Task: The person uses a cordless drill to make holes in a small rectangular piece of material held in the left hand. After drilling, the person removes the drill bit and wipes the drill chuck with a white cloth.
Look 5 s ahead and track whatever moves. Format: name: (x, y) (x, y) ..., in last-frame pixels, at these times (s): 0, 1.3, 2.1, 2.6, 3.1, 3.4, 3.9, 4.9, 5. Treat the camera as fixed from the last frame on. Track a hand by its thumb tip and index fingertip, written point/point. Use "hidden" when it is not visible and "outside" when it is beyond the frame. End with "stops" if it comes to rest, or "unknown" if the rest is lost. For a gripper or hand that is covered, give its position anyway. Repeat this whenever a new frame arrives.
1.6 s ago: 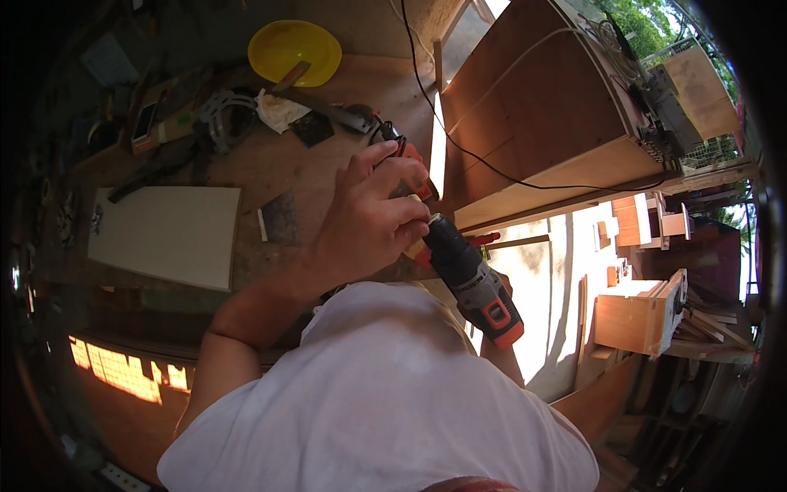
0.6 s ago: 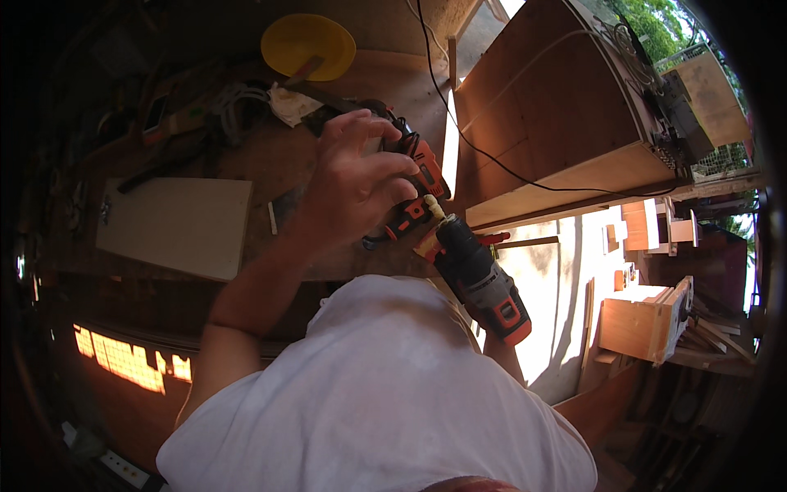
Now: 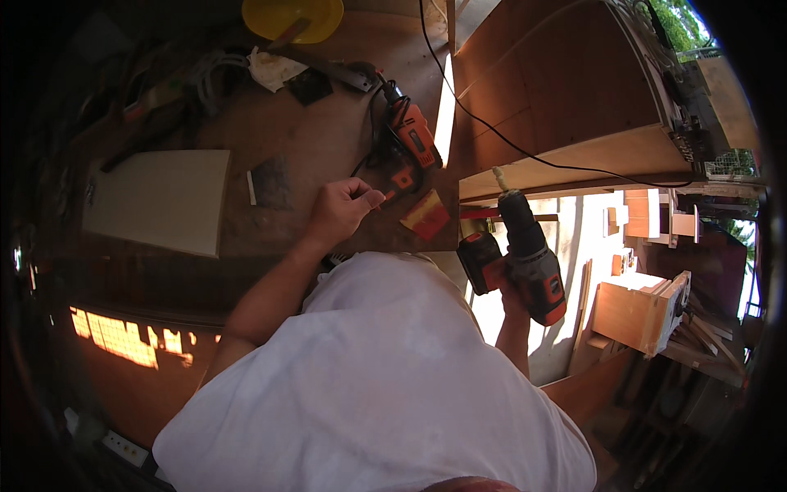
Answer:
black and orange cordless drill: (529, 261) (563, 239) (525, 231) (501, 207) (475, 204) (459, 219) (447, 230) (448, 239) (448, 238)
drill bit wrapped in yellowish tape: (500, 180) (516, 187) (452, 197) (420, 138) (409, 126) (412, 123) (427, 128) (429, 139) (430, 138)
left hand: (375, 194)/(374, 199) (546, 237)/(533, 213) (505, 202)/(512, 203) (480, 146)/(479, 149) (460, 141)/(461, 147) (456, 143)/(460, 156) (447, 161)/(462, 183) (454, 181)/(463, 183) (451, 178)/(466, 179)
right hand: (494, 273)/(503, 256) (553, 260)/(542, 235) (504, 256)/(506, 234) (473, 232)/(483, 203) (450, 224)/(459, 204) (418, 241)/(429, 209) (421, 243)/(429, 225) stops

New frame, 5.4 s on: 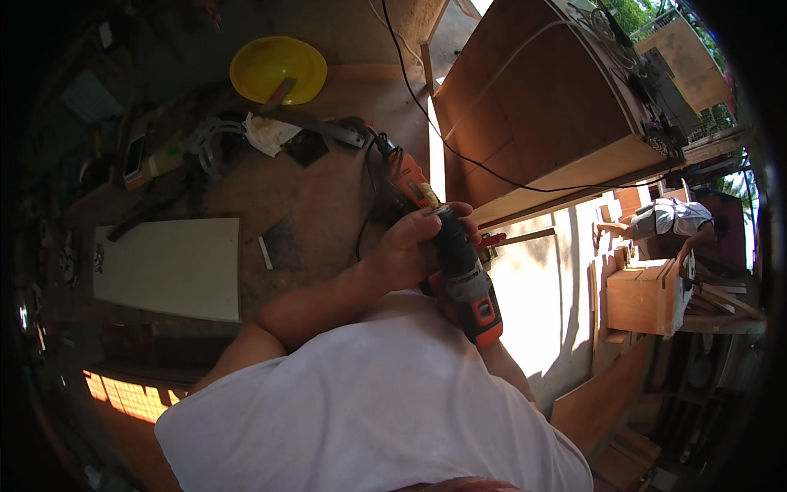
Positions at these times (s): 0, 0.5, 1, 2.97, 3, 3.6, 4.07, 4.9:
black and orange cordless drill: (465, 277) (461, 293) (465, 298) (488, 279) (491, 279) (490, 290) (495, 293) (502, 284)
drill bit wrapped in yellowish tape: (429, 194) (435, 204) (439, 211) (331, 202) (333, 206) (337, 234) (322, 246) (331, 230)
left hand: (435, 216)/(467, 212) (467, 262)/(476, 249) (469, 265)/(477, 257) (333, 202)/(323, 197) (333, 203)/(323, 197) (333, 238)/(315, 201) (318, 251)/(320, 203) (332, 233)/(326, 197)
right hand: (437, 285)/(440, 270) (439, 285)/(443, 270) (437, 290)/(441, 275) (455, 296)/(453, 290) (456, 297)/(454, 291) (461, 305)/(459, 299) (461, 309)/(459, 301) (460, 289)/(464, 275)

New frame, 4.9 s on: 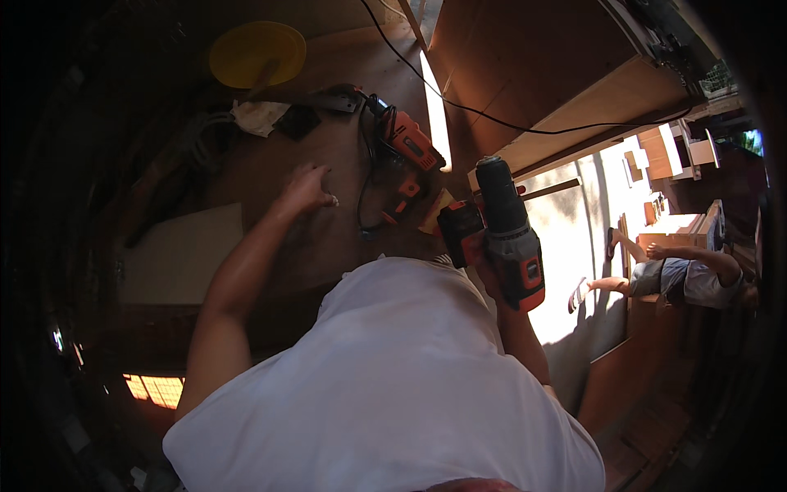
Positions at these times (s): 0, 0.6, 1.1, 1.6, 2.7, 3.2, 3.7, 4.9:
black and orange cordless drill: (509, 239) (412, 253) (395, 246) (395, 247) (395, 247) (395, 247) (395, 253) (596, 252)
drill bit wrapped in yellowish tape: (333, 200) (338, 195) (351, 178) (386, 173) (499, 212) (554, 221) (585, 227) (649, 238)
left hand: (334, 203)/(324, 169) (336, 198)/(321, 173) (346, 183)/(336, 147) (377, 172)/(386, 123) (344, 112)/(351, 83) (224, 186)/(206, 169) (422, 258)/(390, 249) (575, 251)/(568, 249)
right hand: (468, 247)/(473, 231) (413, 270)/(407, 245) (408, 256)/(394, 229) (419, 159)/(414, 149) (508, 209)/(504, 205) (567, 233)/(563, 229) (593, 227)/(589, 225) (652, 242)/(649, 246)

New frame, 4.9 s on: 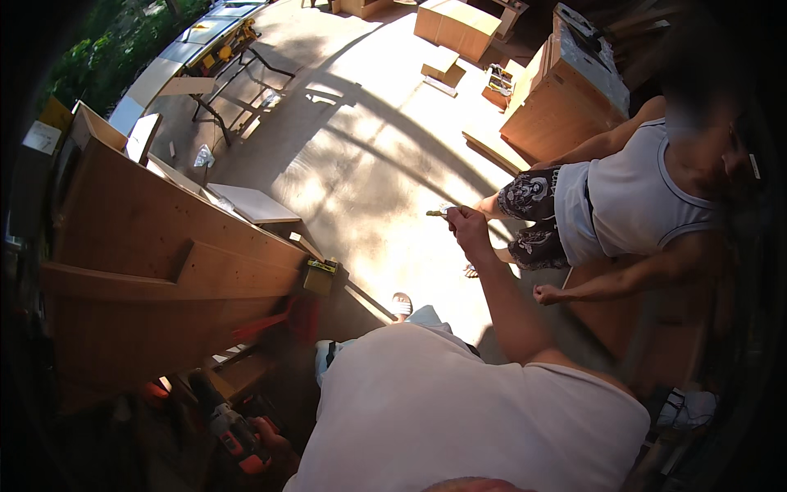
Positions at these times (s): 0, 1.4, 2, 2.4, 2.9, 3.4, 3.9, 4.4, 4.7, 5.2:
black and orange cordless drill: (234, 428) (245, 103) (256, 79) (277, 92) (344, 192) (381, 364) outside outside outside outside
left hand: (249, 414)/(242, 416) (280, 131)/(277, 136) (293, 105)/(293, 106) (315, 115)/(314, 122) (360, 188)/(354, 209) (385, 322)/(358, 344) (349, 468)/(314, 462) outside outside outside
right hand: (447, 213)/(447, 222) (381, 97)/(384, 100) (226, 74)/(229, 77) (343, 99)/(346, 98) (294, 131)/(294, 131) (296, 246)/(302, 242) (246, 453)/(241, 463) outside outside outside

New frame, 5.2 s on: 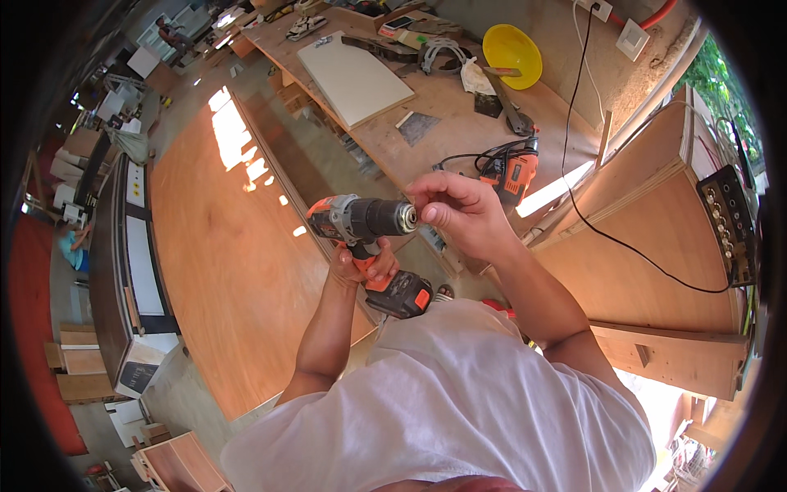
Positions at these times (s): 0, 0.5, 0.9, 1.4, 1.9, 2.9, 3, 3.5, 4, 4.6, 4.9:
black and orange cordless drill: (357, 225) (382, 168) (372, 112) (372, 89) (372, 85) (384, 87) (384, 88) (381, 87) (368, 93) (359, 98) (344, 101)
left hand: (341, 259)/(388, 244) (363, 195)/(405, 190) (353, 134)/(391, 134) (347, 105)/(384, 111) (348, 102)/(385, 106) (359, 104)/(395, 111) (359, 105)/(395, 111) (357, 107)/(392, 109) (352, 117)/(383, 113) (346, 123)/(375, 115) (334, 123)/(361, 119)
right hand: (421, 206)/(416, 199) (451, 152)/(453, 145) (428, 108)/(439, 115) (415, 83)/(419, 80) (424, 80)/(428, 74) (430, 79)/(439, 83) (432, 78)/(440, 83) (460, 87)/(458, 106) (416, 89)/(427, 71) (411, 90)/(421, 82) (460, 81)/(463, 89)

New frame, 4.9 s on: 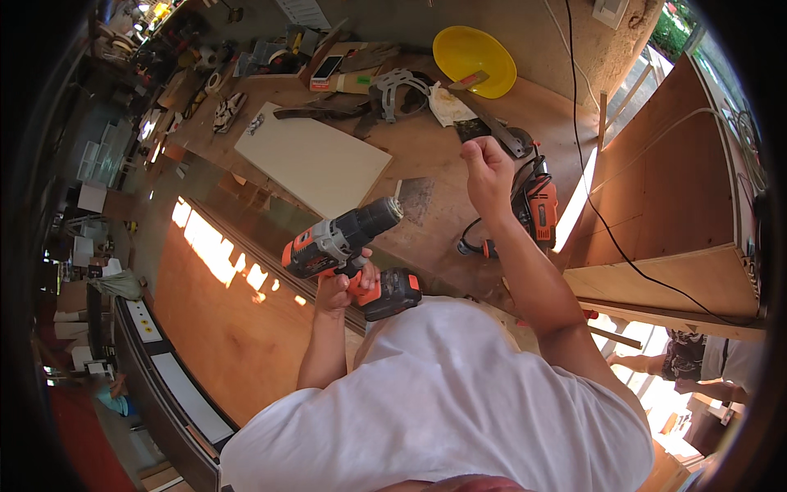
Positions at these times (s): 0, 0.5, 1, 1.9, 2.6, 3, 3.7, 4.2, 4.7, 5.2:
black and orange cordless drill: (337, 242) (296, 190) (292, 155) (342, 143) (332, 156) (326, 143) (321, 151) stops
white cloth: (448, 106) (450, 104) (451, 98) (382, 133) (369, 136) (372, 178) (337, 127) (362, 120) (361, 129) (368, 129)
left hand: (345, 281)/(366, 251) (291, 222)/(319, 201) (280, 180)/(310, 168) (326, 169)/(363, 162) (326, 185)/(355, 170) (316, 176)/(348, 161) (318, 179)/(352, 169) stops
right hand: (459, 151)/(463, 156) (449, 124)/(456, 117) (449, 107)/(459, 103) (424, 115)/(396, 99) (381, 107)/(372, 113) (383, 119)/(371, 130) (349, 129)/(343, 115) (382, 102)/(368, 100) (375, 132)/(376, 113) (382, 122)/(382, 115)

